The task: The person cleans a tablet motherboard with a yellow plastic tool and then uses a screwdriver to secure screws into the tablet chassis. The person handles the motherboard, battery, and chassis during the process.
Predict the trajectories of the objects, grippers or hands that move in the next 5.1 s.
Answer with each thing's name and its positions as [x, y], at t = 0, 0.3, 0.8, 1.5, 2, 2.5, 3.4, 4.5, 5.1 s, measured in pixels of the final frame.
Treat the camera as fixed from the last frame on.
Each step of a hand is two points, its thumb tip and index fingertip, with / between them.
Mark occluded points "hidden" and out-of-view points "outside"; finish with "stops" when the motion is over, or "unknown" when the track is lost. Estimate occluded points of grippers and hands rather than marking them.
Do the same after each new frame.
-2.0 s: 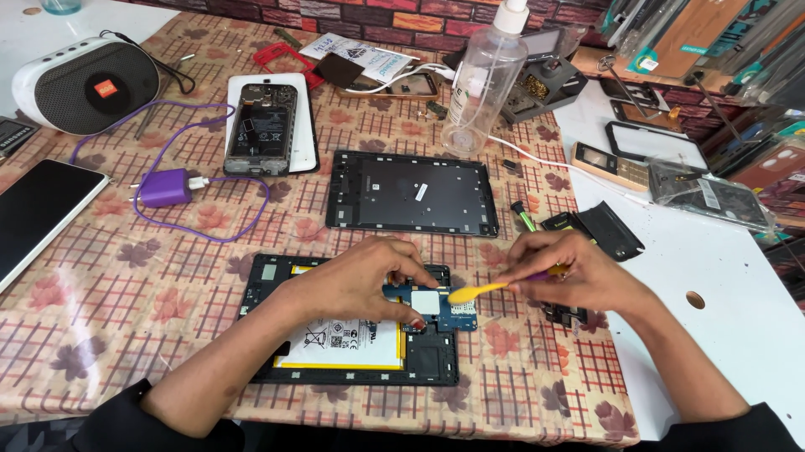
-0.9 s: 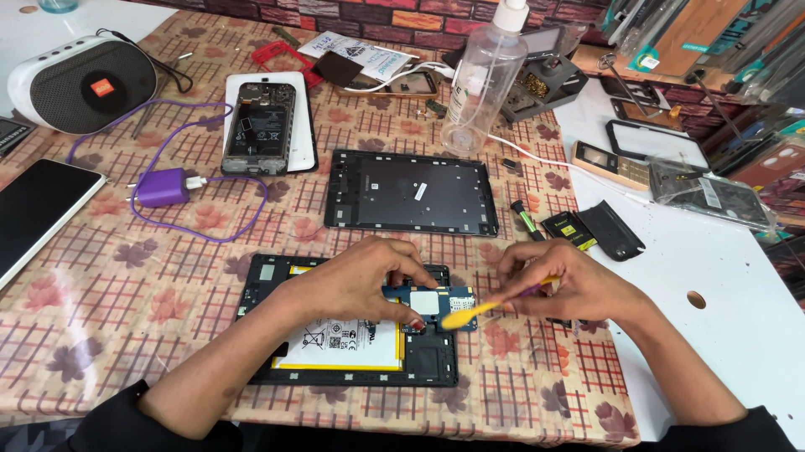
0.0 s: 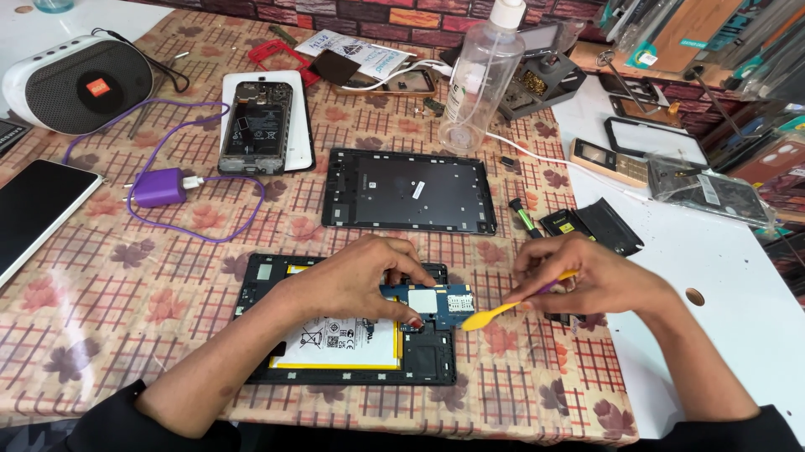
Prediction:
yellow toothbrush: [518, 300] [519, 301] [505, 280] [511, 287] [524, 281] [509, 287] [470, 285] [484, 314] [436, 305]
left hand: [413, 335]/[432, 288] [412, 335]/[430, 288] [415, 335]/[431, 288] [413, 334]/[429, 289] [413, 334]/[429, 289] [415, 333]/[431, 288] [367, 331]/[398, 284] stops
right hand: [526, 315]/[506, 302] [532, 314]/[508, 300] [524, 293]/[499, 279] [525, 300]/[504, 286] [535, 297]/[508, 280] [526, 298]/[503, 281] [488, 299]/[465, 285] [500, 324]/[474, 314] [460, 318]/[436, 307]

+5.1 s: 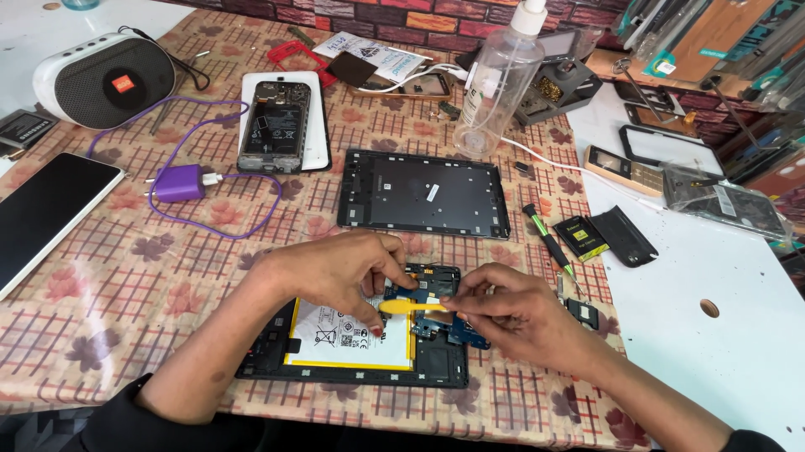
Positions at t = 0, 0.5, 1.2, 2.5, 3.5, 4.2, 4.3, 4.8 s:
yellow toothbrush: [445, 308] [445, 305] [444, 316] [449, 294] [499, 298] [478, 316] [500, 320] [484, 327]
left hand: [374, 336]/[412, 285] [376, 341]/[406, 288] [377, 338]/[404, 283] [380, 342]/[405, 283] [404, 356]/[423, 291] [401, 356]/[424, 293] [402, 355]/[425, 295] [398, 356]/[428, 299]
right hand: [468, 322]/[445, 310] [470, 325]/[447, 310] [471, 328]/[445, 314] [470, 317]/[445, 305] [517, 315]/[494, 298] [500, 333]/[473, 316] [516, 330]/[490, 318] [507, 332]/[478, 320]

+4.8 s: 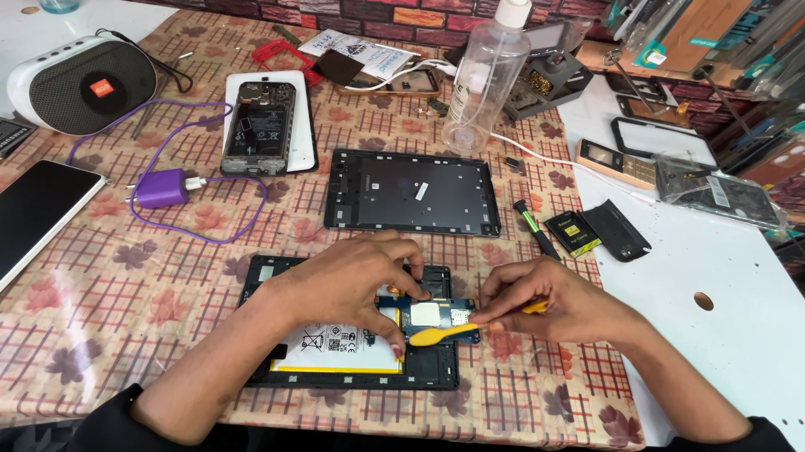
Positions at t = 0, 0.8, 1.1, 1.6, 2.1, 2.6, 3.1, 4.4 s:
yellow toothbrush: [479, 325] [479, 321] [481, 321] [476, 319] [497, 328] [519, 316] [519, 316] [522, 305]
left hand: [392, 357]/[422, 299] [394, 356]/[422, 297] [395, 357]/[422, 299] [396, 357]/[420, 297] [398, 354]/[417, 295] [407, 351]/[408, 293] stops
right hand: [502, 330]/[472, 318] [502, 332]/[475, 322] [502, 328]/[475, 315] [492, 325]/[470, 312] [515, 332]/[491, 320] [540, 322]/[518, 310] [539, 321]/[517, 310] [542, 309]/[521, 297]

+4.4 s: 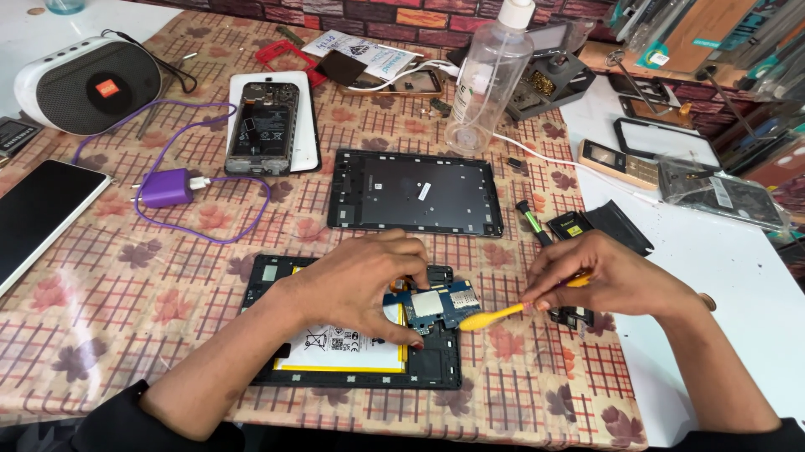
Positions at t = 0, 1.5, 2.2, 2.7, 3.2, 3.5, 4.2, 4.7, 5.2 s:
yellow toothbrush: [525, 305] [523, 300] [501, 270] [536, 302] [507, 384] [504, 389] [487, 385] [518, 237] [521, 246]
blue tablet motherboard: [430, 306] [446, 321] [442, 328] [459, 274] [454, 320] [444, 325] [433, 324] stops
left hand: [413, 347]/[411, 289] [427, 319]/[436, 307] [419, 317]/[431, 306] [431, 271]/[430, 262] [405, 292]/[405, 281] [399, 296]/[403, 285] [406, 289]/[407, 279] [405, 329]/[417, 270] [414, 325]/[420, 270]
right hand: [544, 310]/[524, 297] [539, 306]/[525, 289] [510, 291]/[497, 261] [500, 330]/[496, 297] [478, 353]/[487, 351] [472, 365]/[460, 354] [456, 394]/[442, 354] [532, 262]/[520, 225] [532, 257]/[529, 239]

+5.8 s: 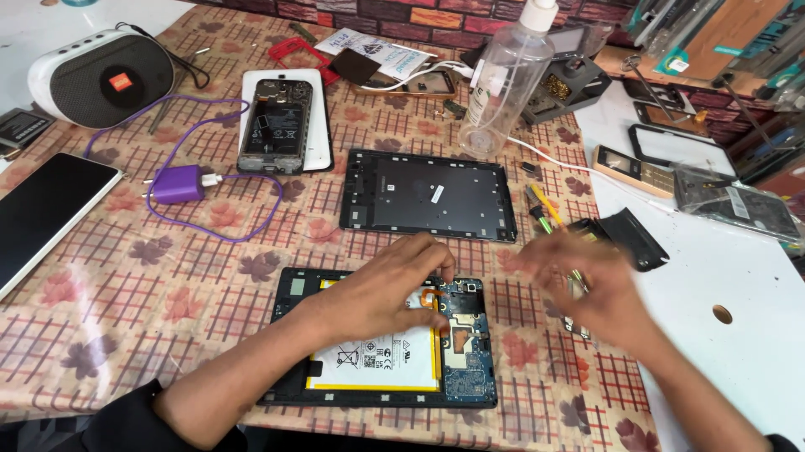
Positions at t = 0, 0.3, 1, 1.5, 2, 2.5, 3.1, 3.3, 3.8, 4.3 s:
left hand: [443, 328]/[443, 278] [432, 308]/[439, 299] [417, 311]/[442, 318] [417, 311]/[439, 315] [421, 314]/[439, 316] [429, 329]/[423, 322] [419, 339]/[428, 335] [423, 335]/[426, 329] [410, 321]/[433, 331] [416, 315]/[439, 315]
right hand: [535, 276]/[518, 258] [481, 337]/[453, 324] [493, 342]/[456, 331] [490, 368]/[454, 336] [490, 375]/[455, 333] [485, 376]/[463, 347] [517, 336]/[473, 324] [518, 336]/[474, 324] [505, 332]/[465, 326] [482, 363]/[455, 332]

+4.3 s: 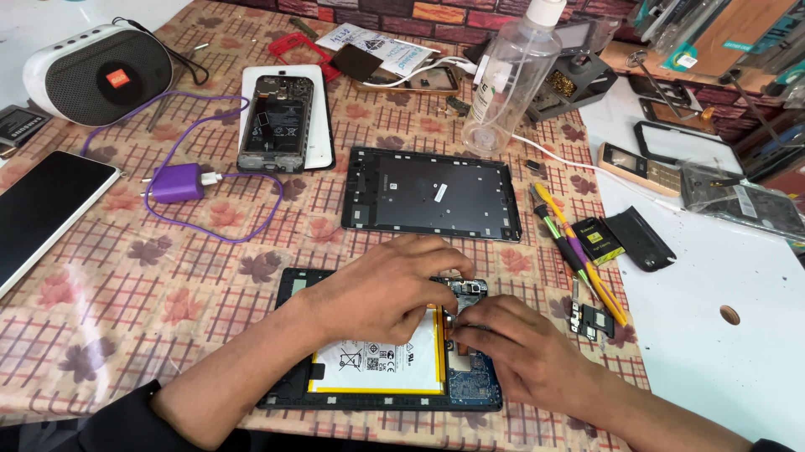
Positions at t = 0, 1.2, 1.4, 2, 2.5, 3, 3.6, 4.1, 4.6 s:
left hand: [418, 314]/[441, 315] [414, 333]/[440, 342] [408, 342]/[430, 346] [409, 343]/[433, 347] [398, 301]/[452, 312] [402, 297]/[419, 296] [418, 310]/[417, 300] [408, 307]/[426, 300] [414, 295]/[430, 293]
right hand: [485, 363]/[457, 332] [496, 333]/[467, 326] [493, 335]/[467, 328] [495, 331]/[469, 326] [552, 274]/[518, 264] [553, 258]/[527, 244] [537, 264]/[516, 254] [588, 230]/[566, 217] [584, 225]/[577, 212]

